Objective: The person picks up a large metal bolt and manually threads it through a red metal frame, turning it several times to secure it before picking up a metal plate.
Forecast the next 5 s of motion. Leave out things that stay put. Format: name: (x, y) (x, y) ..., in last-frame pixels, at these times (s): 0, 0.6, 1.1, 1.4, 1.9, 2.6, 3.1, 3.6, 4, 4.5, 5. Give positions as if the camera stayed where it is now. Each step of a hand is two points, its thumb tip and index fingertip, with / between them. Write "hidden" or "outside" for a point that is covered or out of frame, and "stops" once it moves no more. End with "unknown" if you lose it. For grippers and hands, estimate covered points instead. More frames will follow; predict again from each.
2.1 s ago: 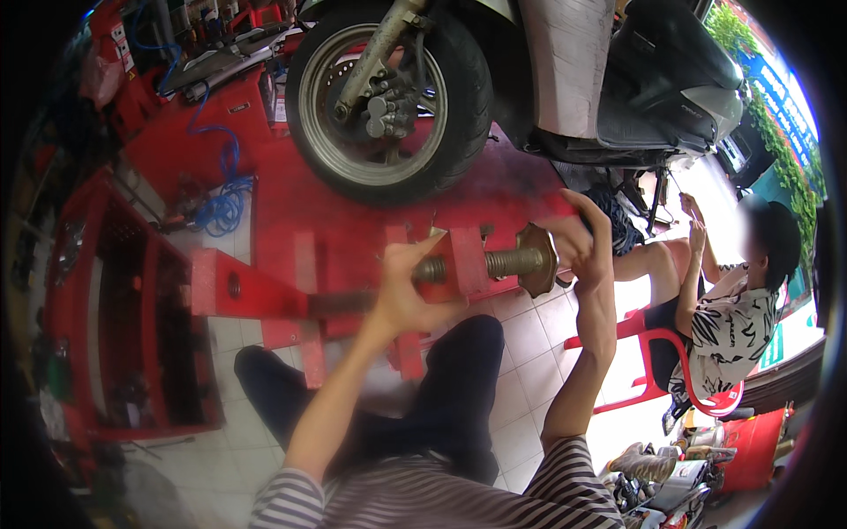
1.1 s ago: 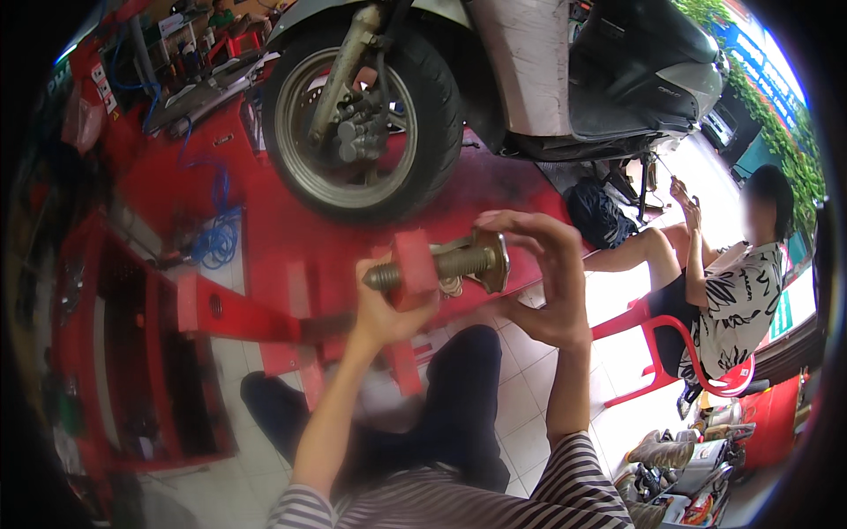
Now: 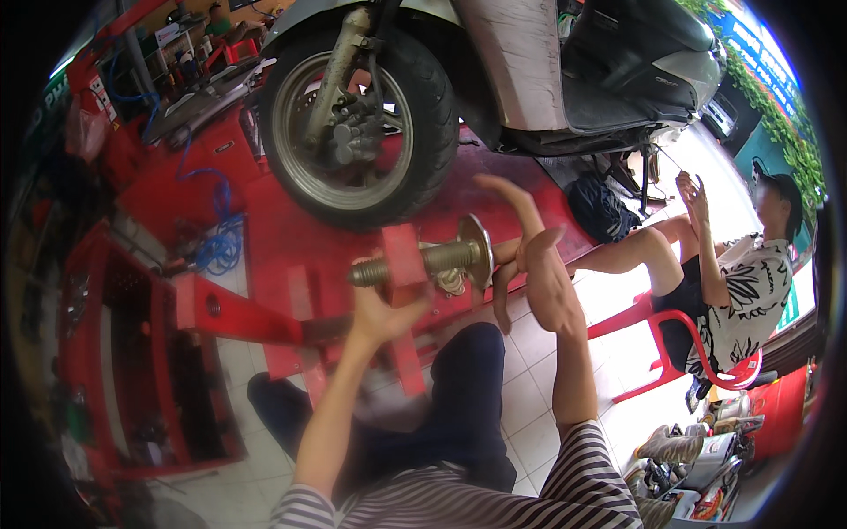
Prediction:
large threaded bolt with flat head: (437, 258) (435, 243) (442, 247) (441, 247) (442, 249) (438, 250) (438, 261) (446, 259) (440, 253) (452, 236) (451, 229)
left hand: (424, 289)/(411, 246) (427, 281)/(403, 232) (434, 283)/(408, 245) (437, 287)/(421, 248) (439, 288)/(428, 251) (442, 287)/(427, 239) (447, 302)/(431, 232) (450, 298)/(423, 237) (453, 295)/(431, 232) (421, 314)/(386, 266) (289, 287)/(275, 276)
right hand: (499, 257)/(497, 178) (474, 266)/(483, 190) (467, 267)/(499, 171) (460, 277)/(469, 187) (470, 265)/(480, 184) (463, 278)/(479, 190) (484, 254)/(462, 209) (463, 274)/(462, 221) (453, 292)/(482, 206) (417, 291)/(422, 247) (426, 288)/(440, 241)

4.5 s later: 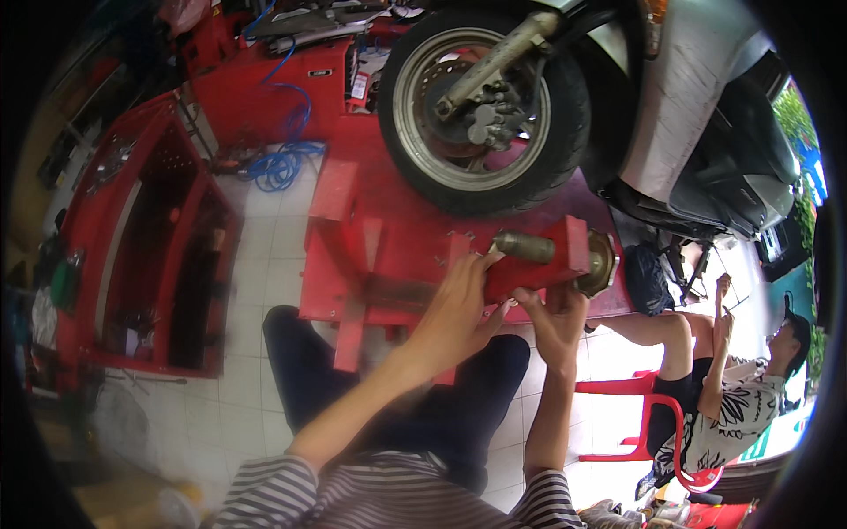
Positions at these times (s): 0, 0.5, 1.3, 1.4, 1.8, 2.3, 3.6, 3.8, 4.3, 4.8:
large threaded bolt with flat head: (556, 254) (569, 250) (533, 197) stops
large threaded bolt with flat head: (507, 288) (507, 288) (507, 288) (507, 288) (517, 286) (507, 289) (379, 312) (353, 287) (264, 218) (265, 187)
left hand: (494, 312)/(485, 257) (393, 239)/(376, 222) (369, 224)/(351, 212) (366, 225)/(347, 208) (356, 224)/(340, 207) (448, 348)/(442, 340) (335, 342)/(332, 284) (297, 329)/(301, 273) (212, 250)/(237, 213) (223, 211)/(228, 148)
right hand: (511, 292)/(529, 254) (521, 292)/(545, 254) (508, 241)/(512, 197) (507, 244)/(517, 208) (509, 278)/(525, 268) (503, 294)/(528, 279) (349, 332)/(347, 306) (328, 326)/(317, 282) (309, 231)/(336, 171) (304, 232)/(332, 177)

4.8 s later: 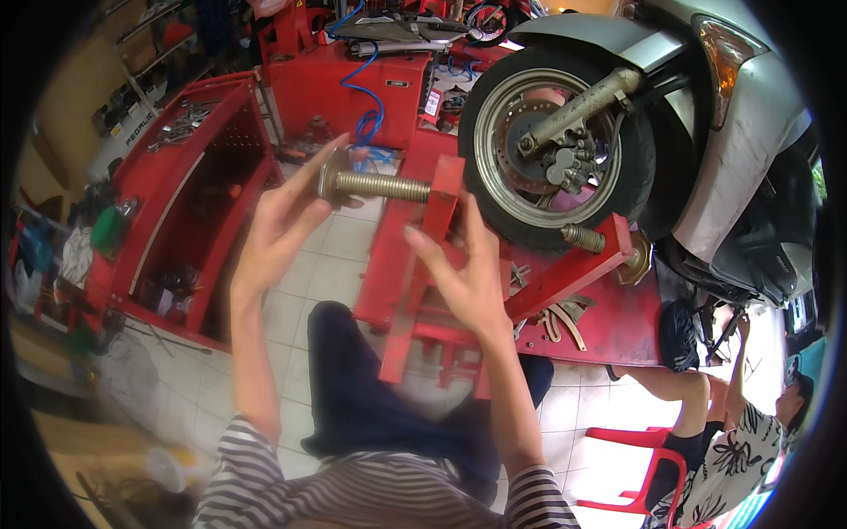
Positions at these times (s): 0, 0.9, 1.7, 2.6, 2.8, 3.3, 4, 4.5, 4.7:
red U-shaped metal frame: (445, 317) (437, 317) (434, 308) (433, 309) (430, 310) (427, 309) (427, 305) (428, 306) (433, 311)
left hand: (335, 197)/(342, 139) (307, 171)/(344, 137) (322, 197)/(331, 139) (336, 213)/(343, 158) (338, 193)/(337, 137) (319, 169)/(344, 144) (320, 193)/(351, 151) (320, 187)/(356, 151) (318, 164)/(366, 164)
right hand: (406, 235)/(436, 191) (375, 184)/(423, 142) (377, 183)/(400, 175) (383, 194)/(412, 154) (380, 195)/(409, 156) (380, 190)/(411, 160) (382, 190)/(416, 162) (382, 190)/(418, 160) (387, 193)/(423, 158)

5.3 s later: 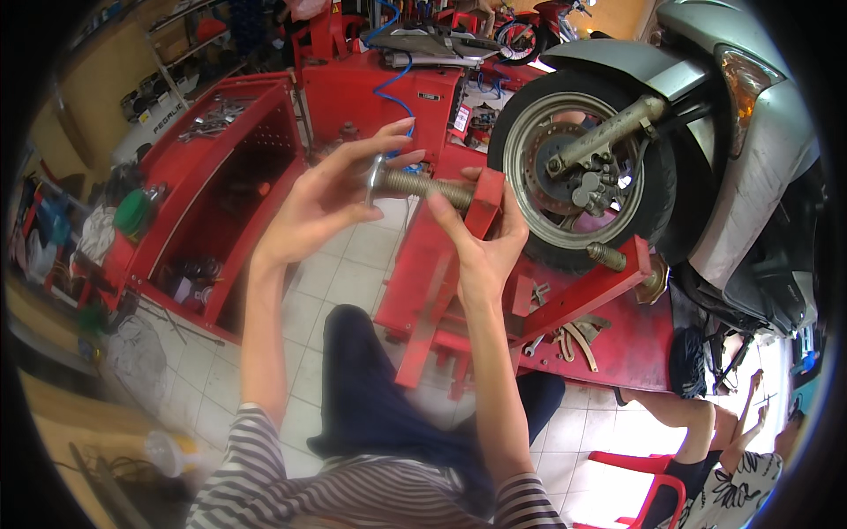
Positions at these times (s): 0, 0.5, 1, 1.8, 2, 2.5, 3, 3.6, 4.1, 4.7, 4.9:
red U-shaped metal frame: (458, 324) (462, 323) (511, 317) (527, 309) (528, 308) (523, 310) (516, 309) (503, 314) (510, 322) stops
large threaded bolt with flat head: (416, 186) (416, 190) (407, 188) (394, 181) (392, 180) (389, 181) (395, 188) (408, 181) stops
left hand: (387, 219)/(402, 136) (384, 198)/(391, 153) (385, 209)/(375, 153) (369, 166)/(378, 146) (363, 187)/(373, 158) (371, 185)/(377, 141) (365, 191)/(381, 163) (374, 195)/(385, 160) (364, 174)/(394, 153) (377, 185)/(396, 164) (377, 185)/(392, 167)
right hand: (434, 194)/(461, 178) (429, 198)/(460, 177) (428, 192)/(458, 171) (425, 195)/(454, 171) (422, 198)/(455, 171) (416, 197)/(452, 172) (422, 193)/(460, 174) stops

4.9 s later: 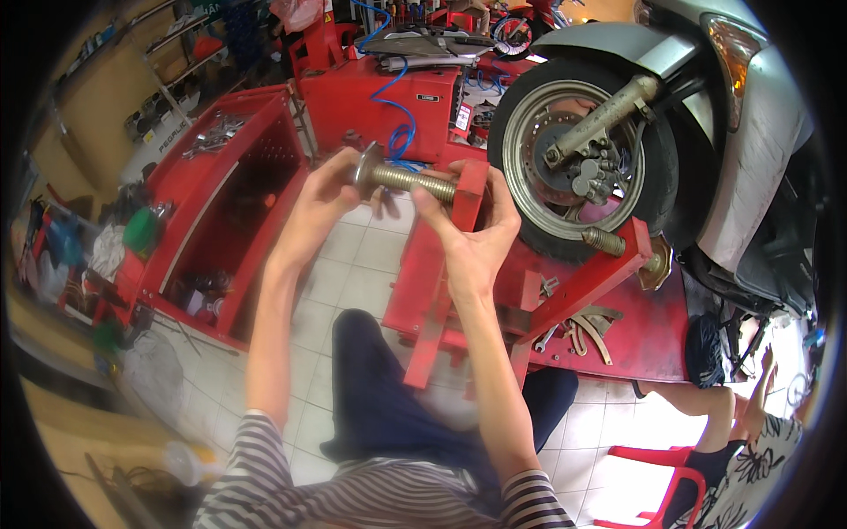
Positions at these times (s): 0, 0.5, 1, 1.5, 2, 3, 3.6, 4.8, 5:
red U-shaped metal frame: (503, 320) (451, 318) stops
left hand: (362, 187)/(381, 168) (367, 189)/(387, 156) (377, 218)/(383, 141) (357, 169)/(387, 128) (342, 183)/(396, 176) (373, 214)/(368, 151) (367, 196)/(377, 148) (373, 216)/(378, 150) (376, 216)/(376, 145)

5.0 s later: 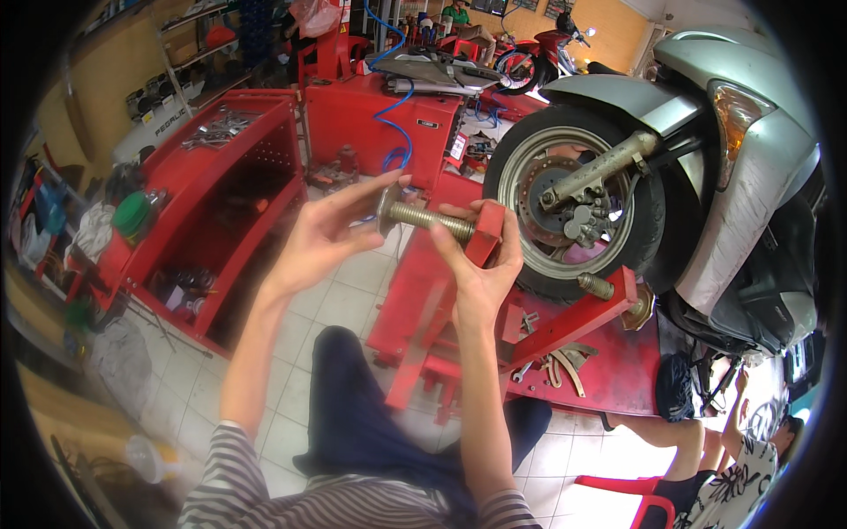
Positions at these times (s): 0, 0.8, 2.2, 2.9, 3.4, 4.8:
red U-shaped metal frame: (447, 348) (446, 345) (436, 343) (433, 340) (436, 340) (503, 337)
left hand: (390, 243)/(395, 172) (381, 214)/(404, 186) (391, 248)/(396, 188) (388, 235)/(394, 188) (389, 234)/(392, 174) (376, 197)/(391, 165)

